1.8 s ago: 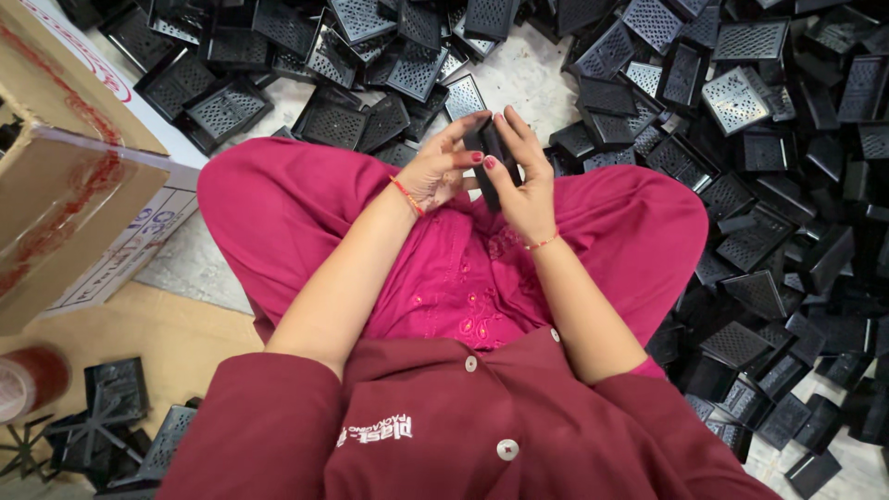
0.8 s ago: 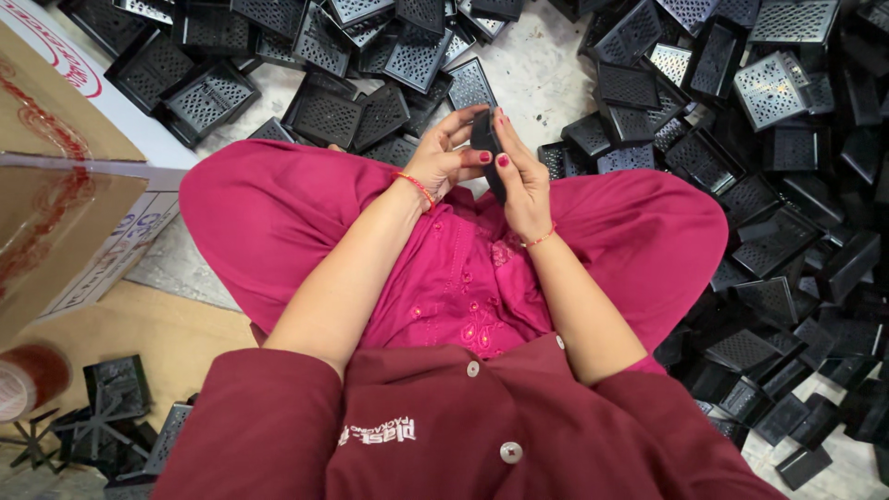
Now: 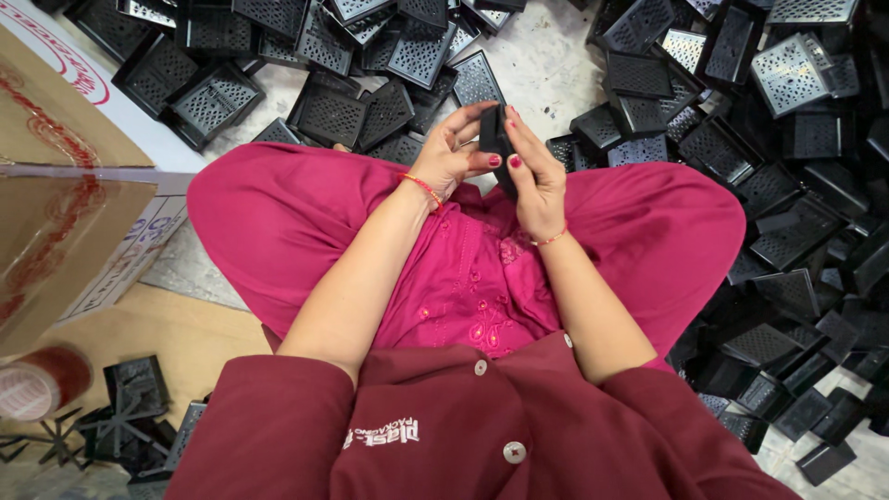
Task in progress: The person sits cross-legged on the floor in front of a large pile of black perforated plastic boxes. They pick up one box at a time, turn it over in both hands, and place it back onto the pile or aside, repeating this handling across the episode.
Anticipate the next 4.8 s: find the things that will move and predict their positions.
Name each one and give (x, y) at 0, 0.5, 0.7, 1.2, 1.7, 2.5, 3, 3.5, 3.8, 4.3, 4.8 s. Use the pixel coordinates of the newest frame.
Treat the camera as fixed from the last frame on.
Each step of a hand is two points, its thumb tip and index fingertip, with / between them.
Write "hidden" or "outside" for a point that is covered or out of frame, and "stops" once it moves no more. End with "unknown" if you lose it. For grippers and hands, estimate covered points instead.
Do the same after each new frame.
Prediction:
black plastic box: (496, 143) (495, 145) (498, 142) (496, 146) (494, 145) (479, 122) (428, 108) hidden hidden hidden hidden
black perforated plastic plate: (476, 79) (476, 79) (476, 79) (476, 79) (476, 79) (476, 79) (476, 79) (472, 74) (527, 90) (560, 136) (502, 130)
black plastic box tray: (432, 96) (432, 96) (432, 96) (432, 96) (432, 96) (432, 96) (432, 96) (432, 96) (432, 96) (439, 69) (486, 140)
left hand: (493, 161)/(492, 104) (494, 163)/(491, 104) (489, 159)/(492, 103) (489, 167)/(495, 105) (490, 169)/(492, 105) (438, 103)/(459, 83) (423, 120)/(384, 107) unknown
right hand: (513, 158)/(508, 124) (510, 161)/(501, 126) (506, 171)/(510, 121) (509, 170)/(507, 129) (508, 172)/(502, 129) (506, 158)/(524, 125) (536, 124)/(523, 110) (466, 108)/(485, 35) (520, 82)/(517, 41) (588, 120)/(562, 103) (513, 136)/(511, 100)

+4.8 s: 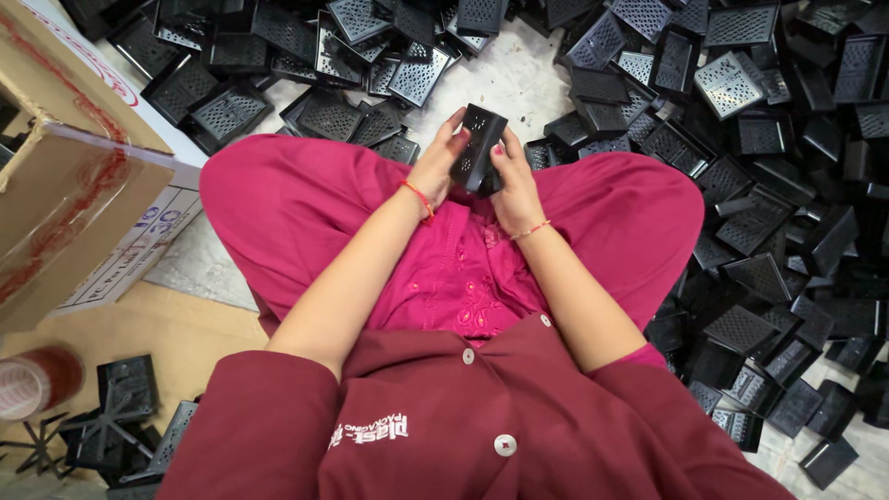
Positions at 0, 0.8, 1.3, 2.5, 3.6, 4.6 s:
black perforated plastic plate: (485, 144) (487, 156) (485, 156) (483, 161) stops
left hand: (467, 135)/(467, 109) (475, 164)/(474, 109) (475, 167)/(478, 110) (471, 175)/(480, 125) (473, 179)/(479, 126) (473, 181)/(477, 132)
right hand: (495, 151)/(493, 122) (490, 169)/(489, 128) (493, 173)/(489, 136) (493, 180)/(485, 144) (493, 183)/(485, 151) (494, 186)/(481, 156)

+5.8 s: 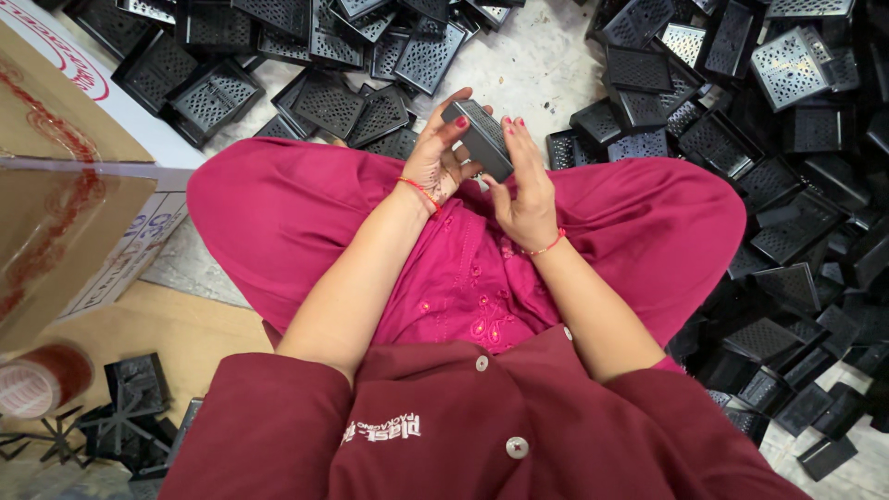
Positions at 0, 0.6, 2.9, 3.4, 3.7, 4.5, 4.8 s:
black perforated plastic tray: hidden hidden (551, 136) (551, 136) (551, 136) (551, 136) (506, 109)
black perforated plastic plate: hidden hidden hidden hidden hidden (538, 131) (514, 135)
black perforated plastic tray: hidden hidden hidden hidden hidden (590, 52) (588, 83)
shiny perforated plastic plate: hidden hidden (507, 84) (483, 67) stops
left hand: (462, 122)/(465, 92) (411, 106)/(452, 109) unknown
right hand: (486, 177)/(506, 130) (499, 176)/(510, 148) (574, 99)/(542, 73) (628, 49)/(640, 68) (600, 154)/(617, 155) (570, 99)/(593, 85) (497, 143)/(547, 104)

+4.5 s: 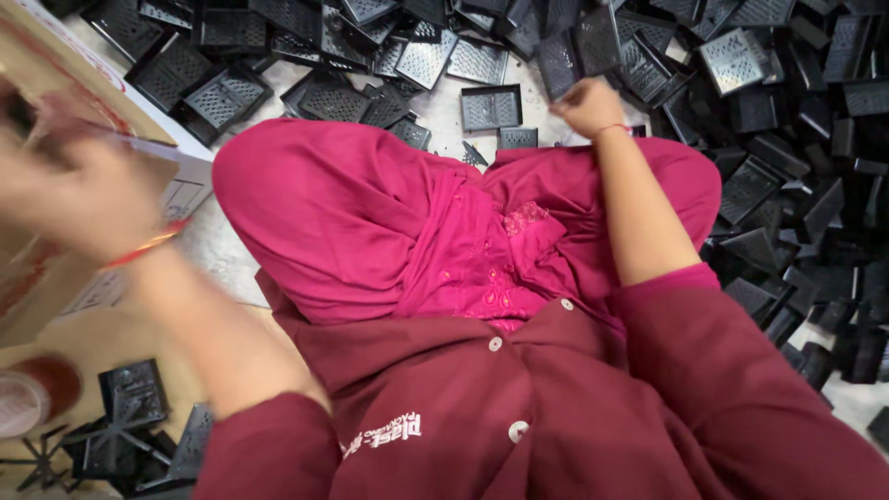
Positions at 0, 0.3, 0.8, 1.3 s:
black perforated plastic tray: (490, 107) (491, 108) (439, 102) (443, 104)
black perforated plastic plate: (517, 139) (495, 143) (477, 142) (471, 158)
black perforated plastic tray: (560, 64) (560, 90) stops
left hand: (62, 97)/(32, 90) (493, 125)/(484, 106) (477, 143)/(466, 124) (470, 133)/(458, 119)
right hand: (544, 108)/(562, 96) (480, 150)/(523, 114) (478, 154)/(498, 143) (469, 175)/(486, 148)

